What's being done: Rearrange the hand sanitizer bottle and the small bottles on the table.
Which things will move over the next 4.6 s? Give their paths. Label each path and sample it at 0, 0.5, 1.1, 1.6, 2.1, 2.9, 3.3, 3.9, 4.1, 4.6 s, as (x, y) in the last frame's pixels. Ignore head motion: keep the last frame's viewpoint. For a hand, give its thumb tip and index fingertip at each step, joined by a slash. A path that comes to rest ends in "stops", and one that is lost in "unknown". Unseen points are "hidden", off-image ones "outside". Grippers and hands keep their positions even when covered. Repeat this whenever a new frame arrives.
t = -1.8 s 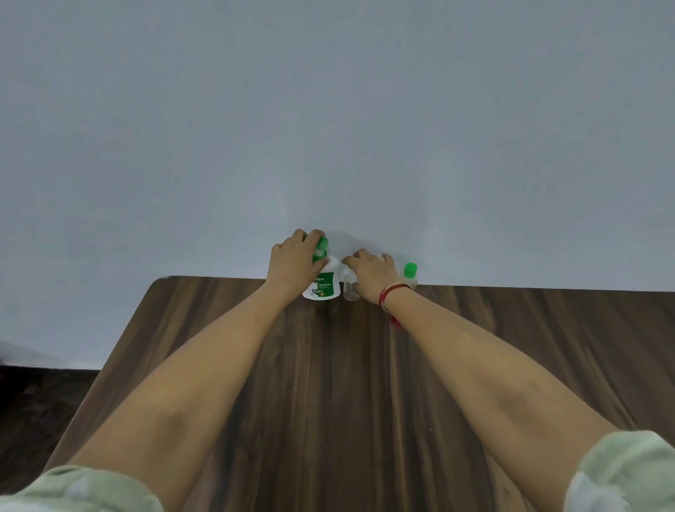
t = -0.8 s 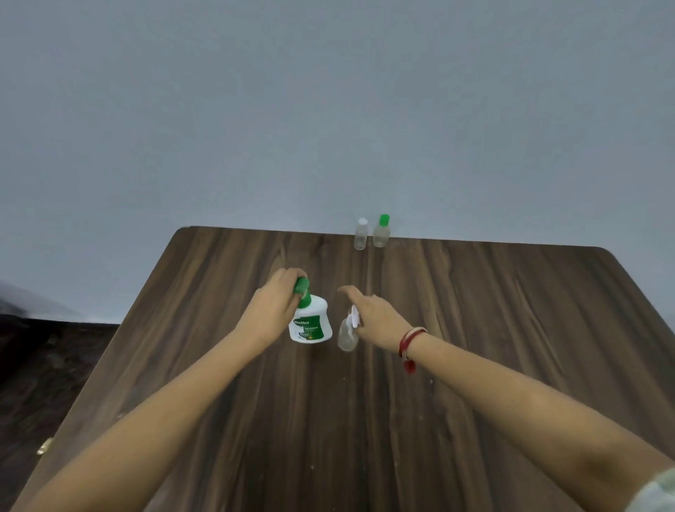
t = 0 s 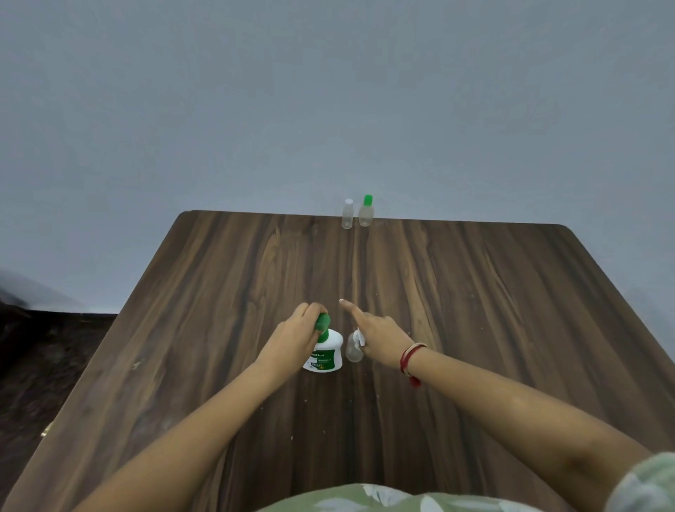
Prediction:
small clear bottle with white cap: (347, 214) (347, 214) (347, 214) (348, 210) (358, 208) (432, 304) (415, 360) (399, 349) (398, 350) (394, 352)
small clear bottle with green cap: (366, 212) (366, 212) (366, 212) (366, 213) (371, 216) (445, 312) (439, 365) (419, 347) stops
left hand: (314, 327)/(321, 317) (333, 340)/(331, 282) (344, 225)/(332, 204) (353, 220)/(344, 205) (360, 212)/(359, 206) (434, 310)/(423, 301) (416, 360)/(405, 357) (395, 349)/(392, 347) (392, 353)/(390, 351) (389, 385)/(378, 371)
right hand: (360, 341)/(344, 296) (391, 354)/(365, 294) (369, 233)/(376, 206) (365, 217)/(374, 203) (371, 221)/(372, 211) (446, 326)/(439, 308) (445, 382)/(438, 360) (423, 357)/(421, 331) (422, 358)/(420, 333) (423, 373)/(426, 343)

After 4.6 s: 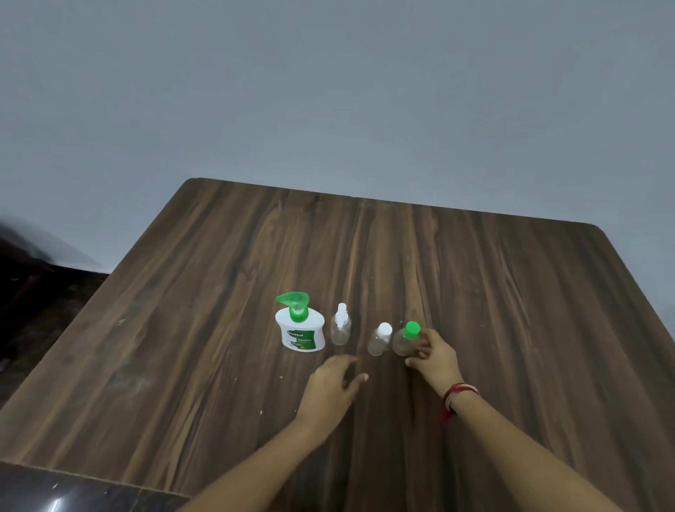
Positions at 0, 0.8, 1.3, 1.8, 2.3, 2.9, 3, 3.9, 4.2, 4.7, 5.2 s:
white and green Dettol pump bottle: (301, 329) (301, 329) (302, 329) (309, 364) (308, 385) (306, 373) (305, 374) (299, 369) (297, 361) (296, 367) (293, 359)
left hand: (366, 372)/(358, 356) (294, 340)/(269, 304) (311, 350)/(305, 326) (309, 383)/(307, 369) (313, 406)/(309, 389) (311, 399)/(304, 372) (312, 401)/(304, 371) (305, 403)/(289, 362) (304, 394)/(289, 363) (311, 392)/(279, 348) (314, 375)/(281, 357)
right hand: (408, 365)/(417, 334) (305, 383)/(307, 358) (295, 368)/(315, 327) (304, 391)/(316, 362) (310, 407)/(318, 380) (305, 396)/(315, 362) (304, 397)/(314, 361) (307, 390)/(312, 360) (307, 381)/(310, 352) (312, 377)/(326, 339) (330, 367)/(343, 336)

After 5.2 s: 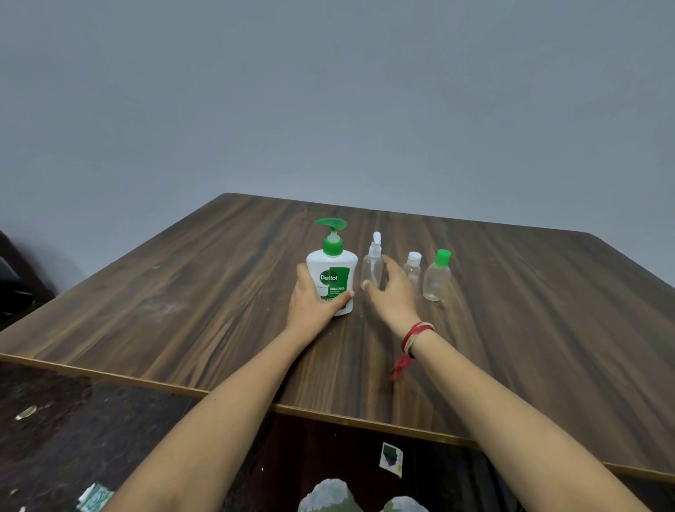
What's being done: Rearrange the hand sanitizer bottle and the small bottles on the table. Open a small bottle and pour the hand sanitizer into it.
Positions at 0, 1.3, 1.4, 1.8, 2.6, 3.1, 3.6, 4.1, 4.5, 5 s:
white and green Dettol pump bottle: (331, 278) (320, 270) (320, 269) (323, 274) stops
small clear pump bottle: (371, 270) (366, 276) (367, 284) (384, 309) stops
white pump top with tube: (376, 245) (372, 253) (373, 259) (394, 282) (391, 286) (393, 286) (395, 283) (402, 276) (389, 239) (279, 281)
left hand: (352, 292)/(319, 275) (339, 290)/(298, 257) (340, 293)/(292, 255) (390, 304)/(378, 275) (391, 301)/(392, 285) (393, 298)/(400, 280) (407, 290)/(380, 285) (392, 289)/(390, 279) (377, 247)/(374, 243) (270, 283)/(262, 280)
right hand: (369, 280)/(380, 254) (358, 279)/(372, 263) (358, 286)/(372, 270) (380, 312)/(387, 298) (378, 315)/(383, 299) (374, 318)/(382, 298) (374, 318)/(383, 294) (370, 316)/(381, 298) (370, 317)/(382, 300) (368, 318)/(390, 300)

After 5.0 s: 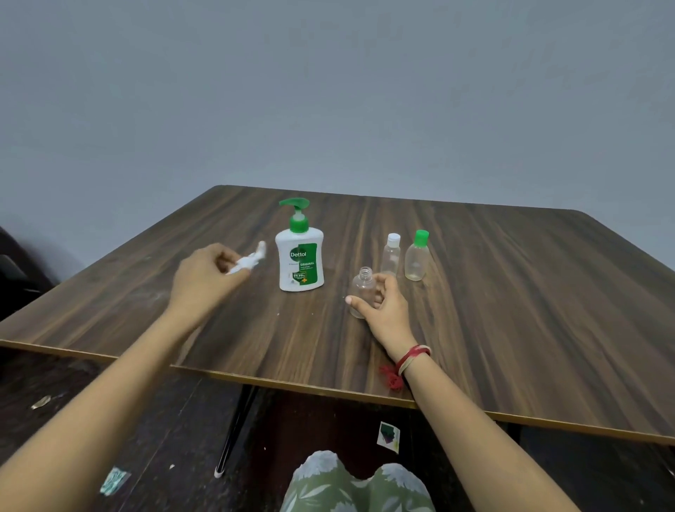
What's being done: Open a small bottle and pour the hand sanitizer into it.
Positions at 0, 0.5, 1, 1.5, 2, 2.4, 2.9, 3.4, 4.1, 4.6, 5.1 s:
white and green Dettol pump bottle: (299, 255) (299, 255) (299, 255) (299, 255) (301, 256) (346, 272) (365, 280) stops
small clear pump bottle: (363, 293) (360, 294) (323, 299) (287, 297) (273, 293) (294, 294) (327, 257) (334, 238) (331, 239) stops
white pump top with tube: (248, 261) (252, 284) (242, 286) stops
left hand: (249, 266)/(241, 263) (254, 287)/(245, 285) (326, 327)/(304, 277) (299, 312)/(287, 279) (284, 302)/(270, 276) (300, 299)/(294, 269) (325, 255)/(332, 237) (323, 230)/(329, 236) (317, 227)/(329, 234) (301, 217)/(329, 247) (306, 218)/(330, 241)
right hand: (346, 297)/(368, 280) (346, 298)/(364, 282) (308, 308)/(331, 283) (318, 277)/(340, 261) (294, 272)/(307, 248) (343, 291)/(346, 267) (407, 201)/(401, 189) (358, 219)/(355, 228) (365, 225)/(346, 235) (366, 233)/(347, 242) (365, 227)/(348, 239)

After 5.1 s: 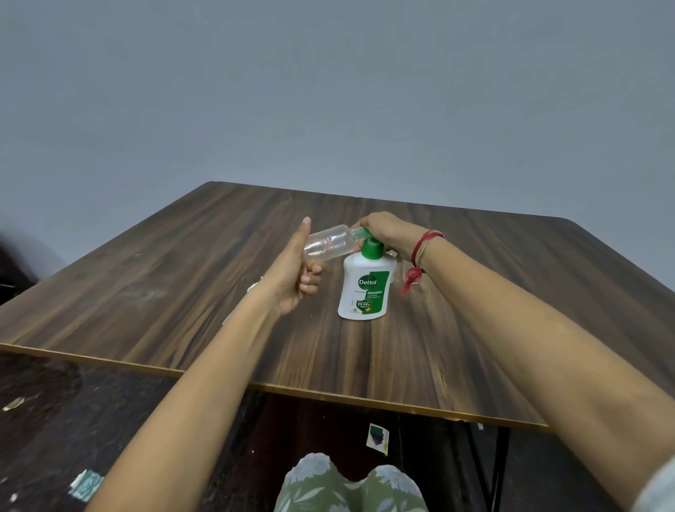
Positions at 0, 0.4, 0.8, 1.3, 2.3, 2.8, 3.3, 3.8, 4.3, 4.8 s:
left hand: (310, 219)/(333, 243) (306, 219)/(331, 244) (306, 215)/(333, 244) (309, 220)/(331, 245) (314, 225)/(328, 247) (312, 225)/(328, 246) (315, 226)/(330, 248) (313, 233)/(327, 255) (312, 229)/(328, 250) (310, 227)/(326, 249)
right hand: (368, 230)/(351, 241) (367, 230)/(348, 243) (365, 230)/(348, 241) (367, 233)/(346, 242) (368, 228)/(348, 237) (367, 232)/(347, 245) (366, 226)/(349, 236) (366, 227)/(350, 230) (363, 220)/(346, 224) (364, 225)/(345, 235)

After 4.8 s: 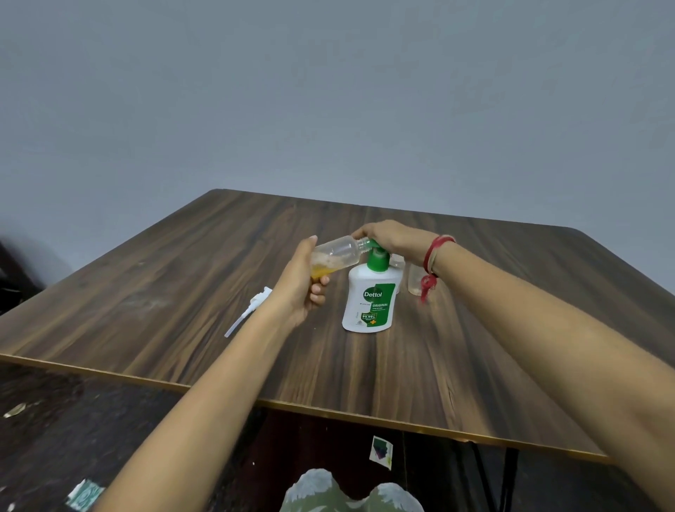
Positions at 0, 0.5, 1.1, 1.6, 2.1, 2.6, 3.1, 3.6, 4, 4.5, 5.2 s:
right hand: (369, 236)/(350, 245) (375, 240)/(355, 246) (370, 239)/(351, 248) (371, 234)/(356, 241) (374, 245)/(355, 254) (373, 239)/(369, 251) (373, 239)/(356, 249) (375, 244)/(355, 252) (374, 236)/(360, 246) (373, 242)/(357, 253) (372, 239)/(353, 248)

